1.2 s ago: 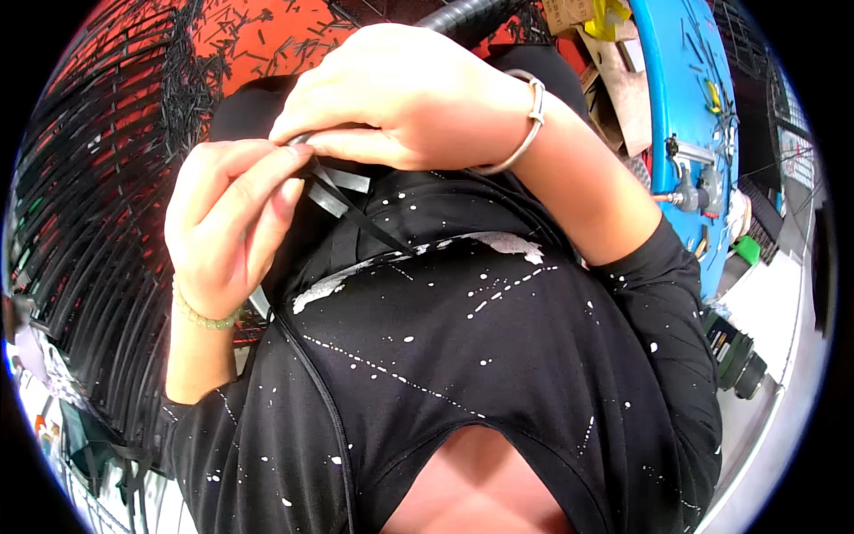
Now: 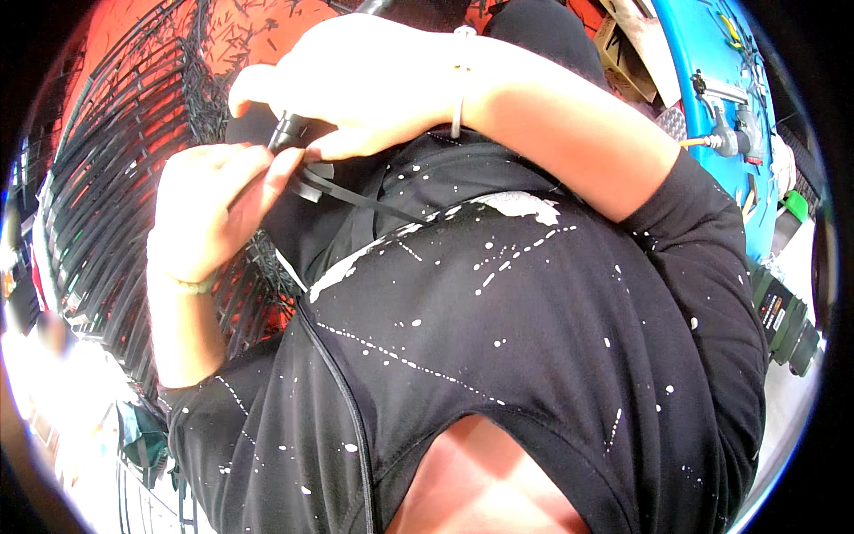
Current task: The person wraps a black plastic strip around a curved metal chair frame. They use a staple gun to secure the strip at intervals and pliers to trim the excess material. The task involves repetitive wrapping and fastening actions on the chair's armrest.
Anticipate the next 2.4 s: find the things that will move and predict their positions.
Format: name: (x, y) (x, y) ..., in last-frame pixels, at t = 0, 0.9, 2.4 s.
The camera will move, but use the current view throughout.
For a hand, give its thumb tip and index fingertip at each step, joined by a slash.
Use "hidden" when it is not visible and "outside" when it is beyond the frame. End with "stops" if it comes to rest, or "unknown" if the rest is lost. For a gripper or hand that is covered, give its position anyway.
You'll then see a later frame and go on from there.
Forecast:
black plastic strip: (331, 188) (332, 116) (371, 61)
black woven chair frame: (294, 125) (374, 31) outside
left hand: (279, 151)/(255, 169) (272, 43)/(264, 92) (291, 15)/(273, 82)
right hand: (304, 145)/(252, 106) outside (747, 127)/(726, 126)

